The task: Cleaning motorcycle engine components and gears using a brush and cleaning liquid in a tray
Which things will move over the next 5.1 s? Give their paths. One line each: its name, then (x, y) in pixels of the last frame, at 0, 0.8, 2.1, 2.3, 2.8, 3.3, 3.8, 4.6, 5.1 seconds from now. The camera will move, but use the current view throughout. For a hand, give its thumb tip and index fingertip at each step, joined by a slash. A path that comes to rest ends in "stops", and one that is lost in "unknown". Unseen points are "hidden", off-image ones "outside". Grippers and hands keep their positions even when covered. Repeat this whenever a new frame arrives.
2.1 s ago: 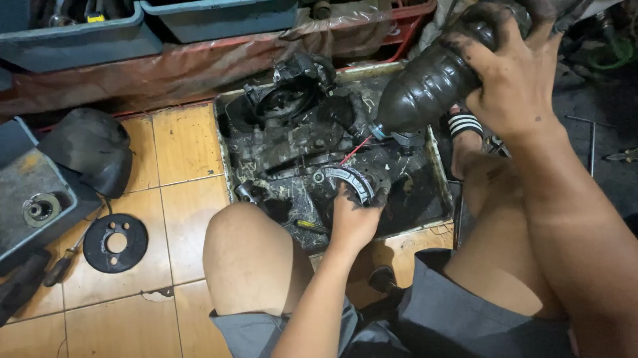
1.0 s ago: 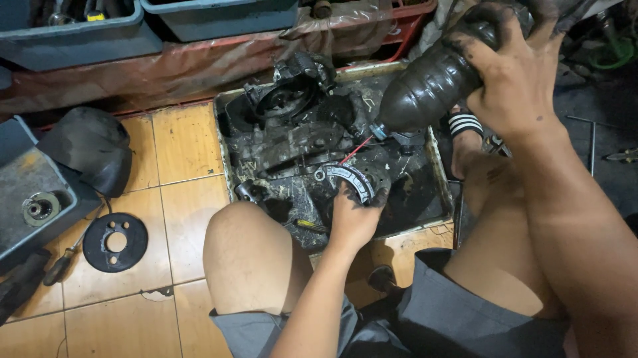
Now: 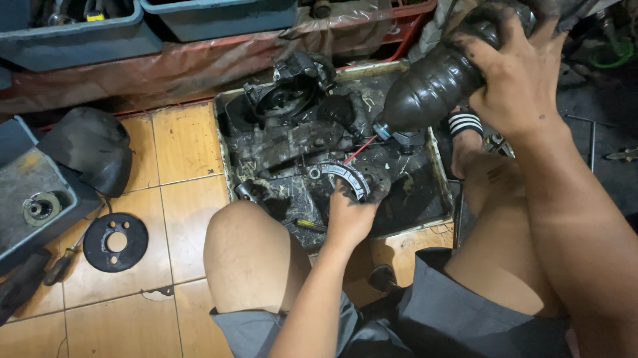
curved metal brake shoe: (345, 176) (319, 172) (313, 176) (323, 179) (323, 179) (325, 179) (327, 178) (335, 173) (354, 175)
left hand: (376, 182)/(368, 170) (357, 171)/(342, 169) (346, 178)/(331, 178) (338, 175)/(327, 188) (333, 176)/(321, 186) (334, 175)/(342, 171) (338, 174)/(327, 182) (369, 178)/(368, 175) (376, 183)/(375, 178)
right hand: (492, 80)/(456, 36) (492, 77)/(466, 34) (496, 80)/(455, 45) (503, 79)/(471, 33) (500, 78)/(470, 33) (501, 75)/(470, 31) (501, 81)/(464, 37) (496, 79)/(477, 36) (503, 74)/(472, 32)

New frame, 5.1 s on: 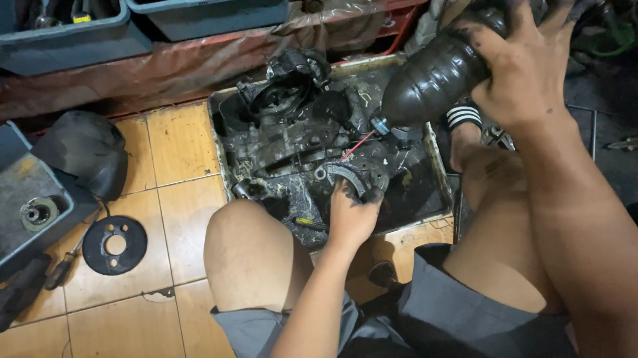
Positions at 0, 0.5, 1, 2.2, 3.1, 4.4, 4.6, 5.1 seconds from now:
dark plastic squirt bottle with red straw: (446, 70) (447, 69) (448, 70) (442, 52) (476, 128) (429, 199) (421, 197) (421, 197)
curved metal brake shoe: (347, 174) (345, 173) (347, 174) (331, 186) (271, 194) (288, 200) stops
wire brush with yellow tip: (310, 223) (310, 223) (310, 223) (310, 223) (310, 223) (310, 223) (310, 223) (322, 184)
left hand: (368, 182)/(368, 176) (368, 183)/(367, 176) (370, 184)/(370, 176) (362, 194)/(360, 182) (267, 186)/(258, 207) (309, 199)/(281, 201) (306, 200)/(283, 199) (316, 208)/(299, 193)
right hand: (495, 67)/(461, 24) (491, 67)/(464, 26) (491, 67)/(463, 27) (447, 91)/(461, 17) (457, 129)/(464, 106) (401, 202)/(406, 194) (377, 220)/(377, 214) (343, 243)/(341, 237)

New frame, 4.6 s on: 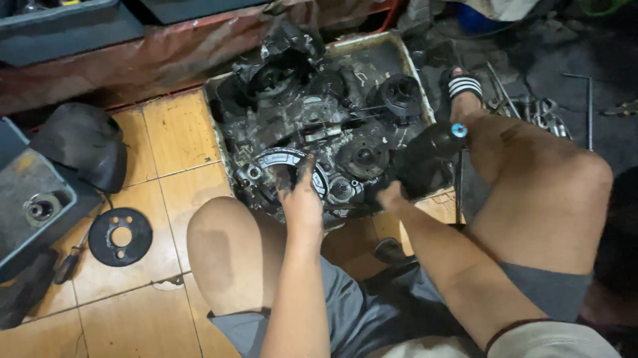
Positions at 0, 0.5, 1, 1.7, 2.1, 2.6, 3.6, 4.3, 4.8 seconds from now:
curved metal brake shoe: (290, 159) (294, 159) (299, 162) (316, 157) (317, 162) (323, 149) (312, 145) (311, 145) (306, 148)
wire brush with yellow tip: (337, 207) (337, 158) (336, 90) (313, 106) (317, 120) (316, 87) (313, 98) (315, 84) (338, 74)
left hand: (314, 159)/(289, 164) (324, 166)/(306, 156) (331, 178)/(316, 185) (341, 175)/(327, 170) (343, 175)/(326, 171) (360, 171)/(335, 163) (342, 153)/(338, 152) (340, 157)/(330, 157) (345, 161)/(336, 159)
right hand: (380, 196)/(380, 190) (349, 215)/(347, 211) (405, 96)/(390, 81) (379, 111)/(354, 97) (384, 119)/(359, 108) (368, 110)/(357, 94) (364, 131)/(352, 127) (378, 119)/(362, 106) (396, 107)/(377, 93)

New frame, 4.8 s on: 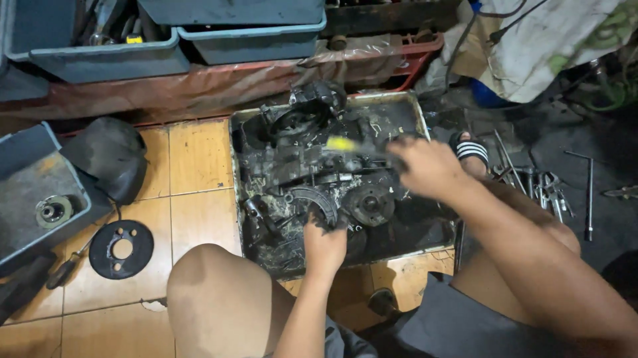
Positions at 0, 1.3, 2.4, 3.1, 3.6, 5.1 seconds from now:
curved metal brake shoe: (318, 200) (316, 249) (308, 256) (300, 233) (294, 226) hidden
wire brush with yellow tip: (359, 148) (339, 170) (349, 180) (364, 180) (367, 180) (323, 165)
left hand: (353, 218)/(344, 213) (338, 262)/(327, 259) (328, 269)/(320, 266) (308, 241)/(304, 243) (302, 236)/(297, 238) (304, 191)/(292, 185)
right hand: (405, 173)/(389, 157) (370, 198)/(355, 181) (366, 216)/(358, 193) (378, 218)/(369, 199) (379, 218)/(371, 200) (354, 183)/(350, 176)

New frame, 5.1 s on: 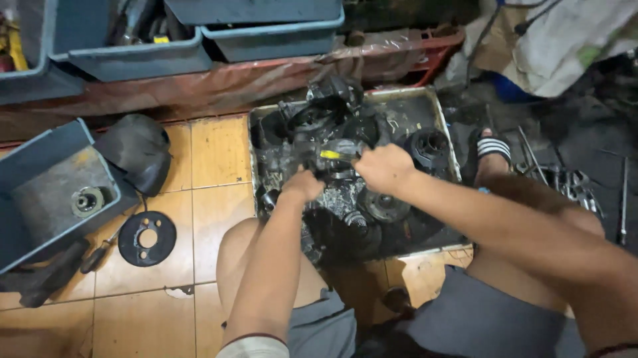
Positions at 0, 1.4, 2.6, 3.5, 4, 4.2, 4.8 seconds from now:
wire brush with yellow tip: (341, 156) (362, 157) (332, 231) stops
dark-handled paintbrush: hidden hidden hidden (406, 232) (424, 207) (422, 146) (372, 122)
right hand: (372, 176)/(368, 169) (382, 197)/(378, 176) (409, 240)/(412, 234) (405, 239)/(417, 236) (406, 203)/(431, 195) (417, 141)/(417, 147) (373, 121)/(380, 124)

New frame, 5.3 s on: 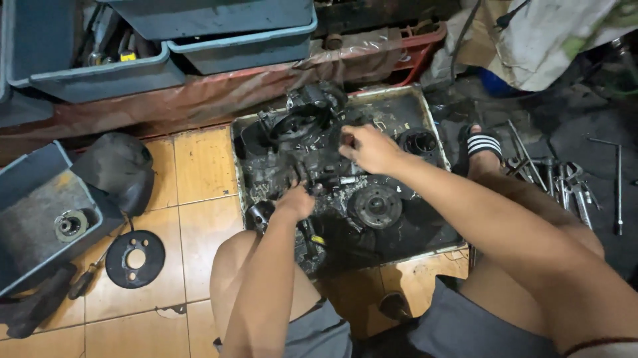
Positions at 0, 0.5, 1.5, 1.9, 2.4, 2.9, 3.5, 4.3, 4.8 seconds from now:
dark-handled paintbrush: (345, 144) (344, 146) (343, 139) (342, 140) (342, 144) (382, 144) (412, 176) (353, 166) (352, 155)
left hand: (311, 195)/(303, 182) (310, 196)/(303, 183) (308, 196)/(302, 183) (309, 199)/(303, 184) (308, 198)/(302, 183) (320, 179)/(320, 170) (291, 162)/(281, 165) (335, 180)/(313, 159) (338, 181)/(310, 156)
right hand: (342, 150)/(343, 143) (348, 157)/(340, 145) (341, 144)/(341, 143) (341, 144)/(342, 137) (340, 152)/(344, 138) (381, 149)/(380, 137) (417, 187)/(405, 177) (374, 172)/(361, 161) (378, 166)/(364, 153)

